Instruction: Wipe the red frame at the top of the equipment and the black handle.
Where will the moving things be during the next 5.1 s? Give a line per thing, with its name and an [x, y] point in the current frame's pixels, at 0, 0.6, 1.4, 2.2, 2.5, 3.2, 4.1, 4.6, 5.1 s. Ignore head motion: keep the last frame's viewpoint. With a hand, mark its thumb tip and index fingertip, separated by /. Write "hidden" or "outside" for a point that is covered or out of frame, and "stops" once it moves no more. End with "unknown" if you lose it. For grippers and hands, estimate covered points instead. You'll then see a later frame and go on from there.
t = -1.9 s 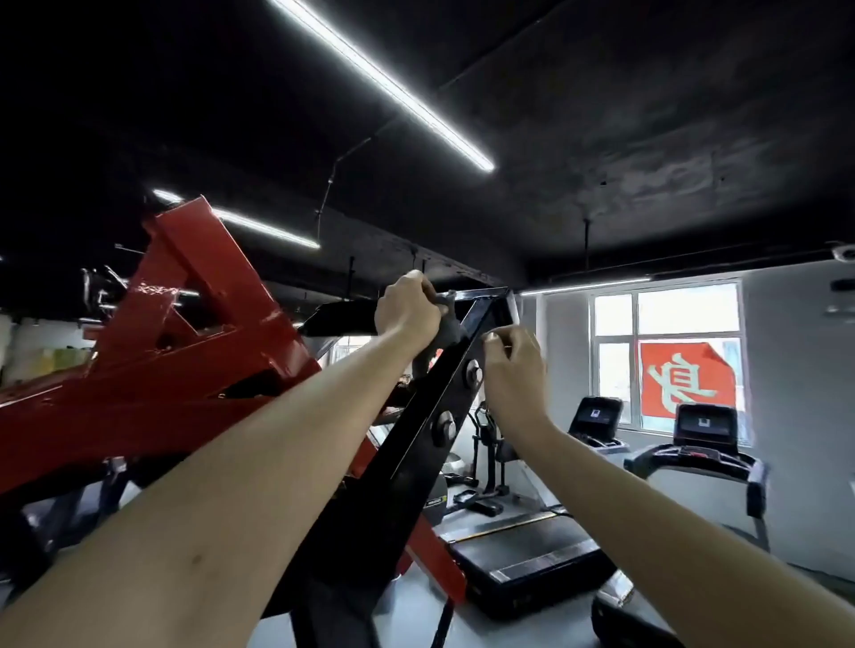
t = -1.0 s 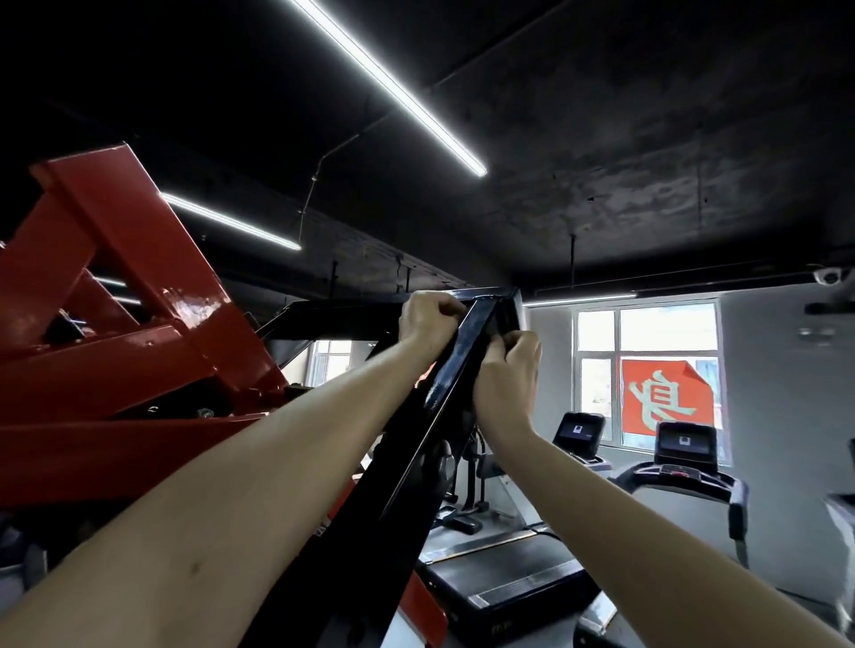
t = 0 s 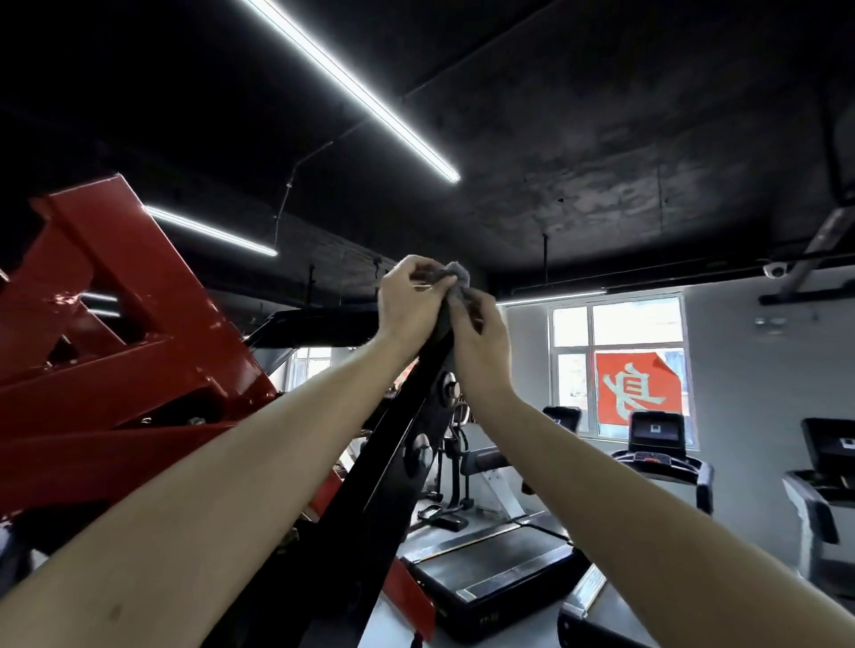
gray cleaning rag: [450, 283] [466, 314] [486, 353] [480, 399] [475, 431] outside hidden hidden hidden
left hand: [448, 281]/[441, 277] [462, 322]/[458, 312] [461, 329]/[458, 331] [464, 326]/[464, 319] [456, 349]/[458, 320] outside unknown
right hand: [459, 294]/[457, 294] [472, 312]/[474, 308] [486, 346]/[485, 350] [476, 400]/[469, 394] [478, 404]/[476, 402] outside unknown

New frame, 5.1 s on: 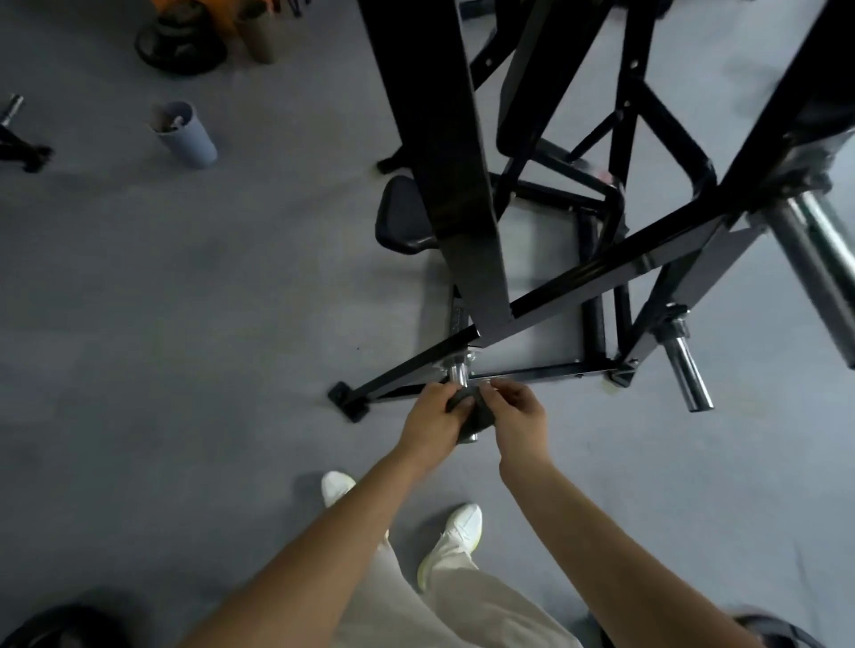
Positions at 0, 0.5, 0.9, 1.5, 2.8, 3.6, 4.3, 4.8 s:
gray cleaning rag: [472, 410] [597, 379] [854, 383] outside outside [762, 239] [690, 278] [690, 280]
left hand: [469, 399]/[474, 403] [610, 369]/[608, 358] outside outside outside [721, 277]/[704, 262] [699, 287]/[687, 285] [696, 288]/[686, 288]
right hand: [484, 391]/[490, 387] [608, 379]/[610, 364] outside outside outside [773, 240]/[758, 239] [696, 282]/[696, 282] [690, 285]/[698, 283]

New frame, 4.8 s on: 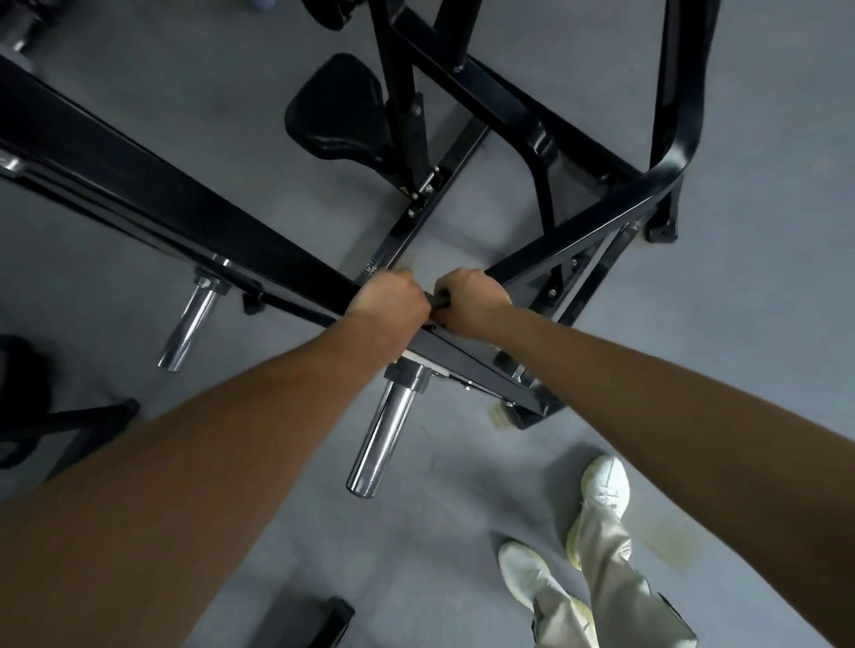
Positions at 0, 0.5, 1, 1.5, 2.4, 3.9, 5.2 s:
gray cleaning rag: [437, 302] [433, 300] [583, 425] outside hidden outside outside
left hand: [399, 312]/[404, 308] [396, 306]/[405, 300] [439, 366]/[444, 343] outside unknown
right hand: [439, 310]/[444, 312] [442, 305]/[441, 308] [599, 443]/[600, 438] outside unknown

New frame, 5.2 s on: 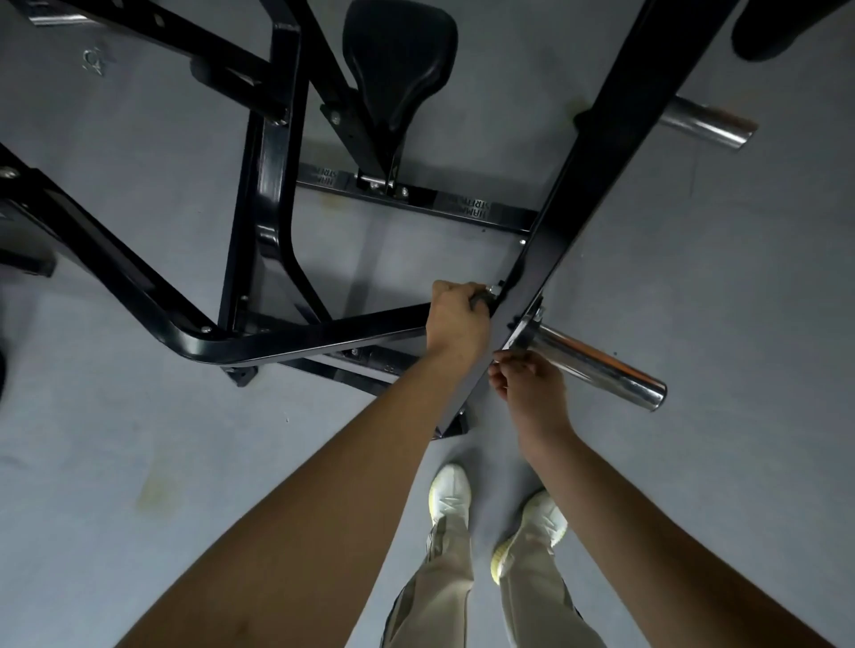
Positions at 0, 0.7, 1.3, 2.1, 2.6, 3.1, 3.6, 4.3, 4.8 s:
gray cleaning rag: [481, 298] [491, 386] outside hidden hidden outside outside outside outside
left hand: [476, 299]/[481, 289] [503, 382]/[510, 370] outside unknown
right hand: [508, 373]/[495, 361] [520, 386]/[506, 381] outside unknown

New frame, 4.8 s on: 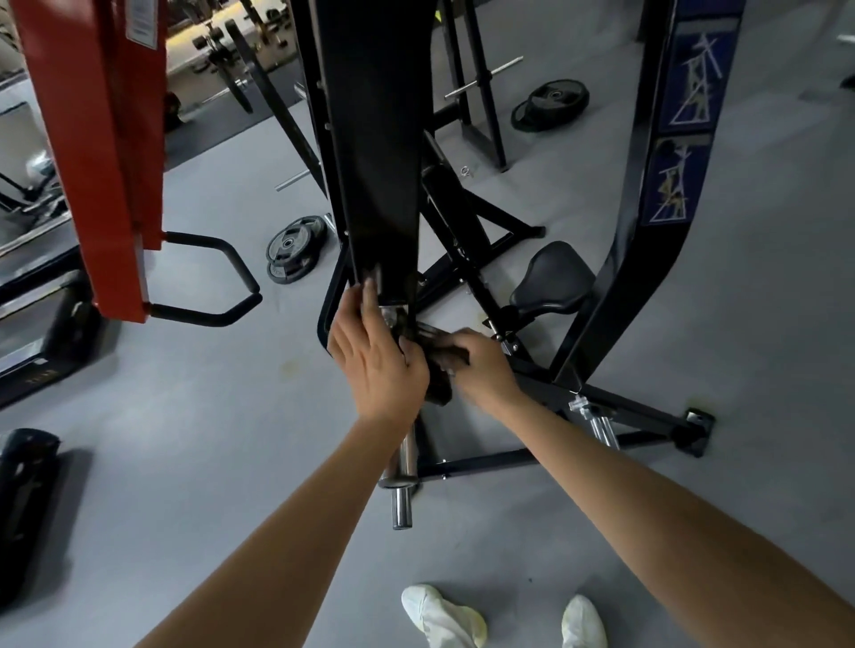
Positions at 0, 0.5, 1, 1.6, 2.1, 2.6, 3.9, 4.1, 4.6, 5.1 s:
gray cleaning rag: [448, 355] [541, 385] hidden hidden hidden [596, 432] [599, 431] [615, 430] [532, 386] hidden
left hand: [401, 343]/[363, 286] [543, 383]/[542, 369] [551, 374]/[549, 367] [548, 375]/[545, 369] [547, 388]/[550, 385] [599, 442]/[604, 421] [575, 420]/[582, 396] [600, 415]/[605, 409] [512, 368]/[513, 349] unknown
right hand: [446, 354]/[434, 346] [556, 408]/[545, 398] [586, 427]/[576, 417] [587, 477]/[577, 463] [577, 468]/[569, 456] [602, 435]/[595, 425] [593, 429]/[591, 438] [601, 431]/[600, 435] [522, 374]/[512, 349] unknown

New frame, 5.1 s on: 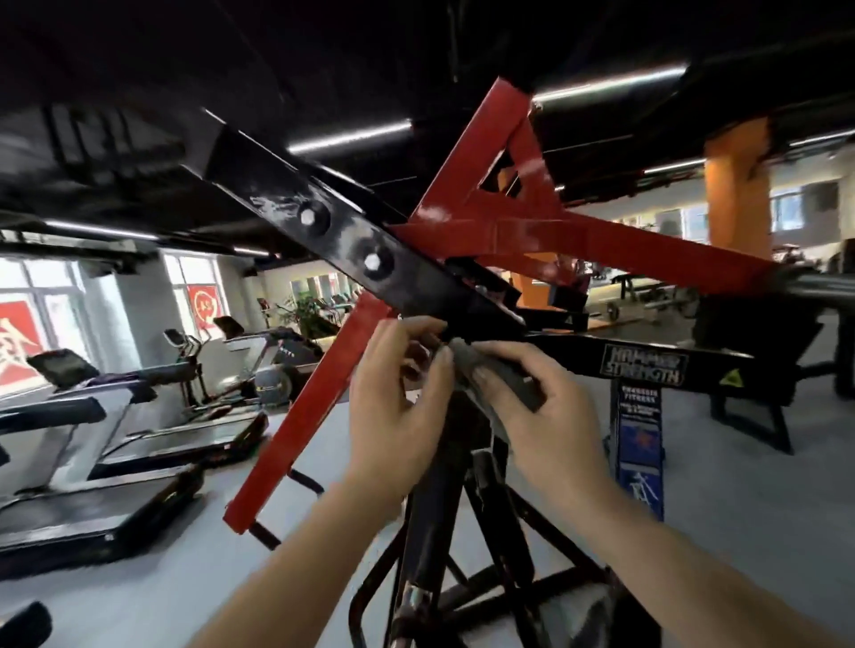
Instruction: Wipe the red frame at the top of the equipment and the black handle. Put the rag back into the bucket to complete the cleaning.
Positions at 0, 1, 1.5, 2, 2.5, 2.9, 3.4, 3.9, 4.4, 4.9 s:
gray cleaning rag: [492, 381] [501, 190] [515, 270] [504, 270] [501, 273] [526, 367] [521, 376] [519, 386] [561, 334] [399, 127]
left hand: [443, 356]/[445, 333] [390, 193]/[392, 215] [446, 226]/[444, 247] [460, 242]/[457, 255] [468, 245]/[454, 257] [479, 254]/[461, 267] [491, 260]/[476, 271] [490, 261]/[485, 270] [494, 273]/[494, 277] [323, 123]/[308, 105]
right hand: [481, 376]/[473, 351] [512, 175]/[507, 163] [502, 270]/[488, 269] [494, 270]/[473, 276] [499, 269]/[477, 278] [519, 343]/[502, 335] [509, 352]/[507, 344] [502, 347]/[502, 340] [556, 319]/[555, 307] [402, 127]/[400, 112]

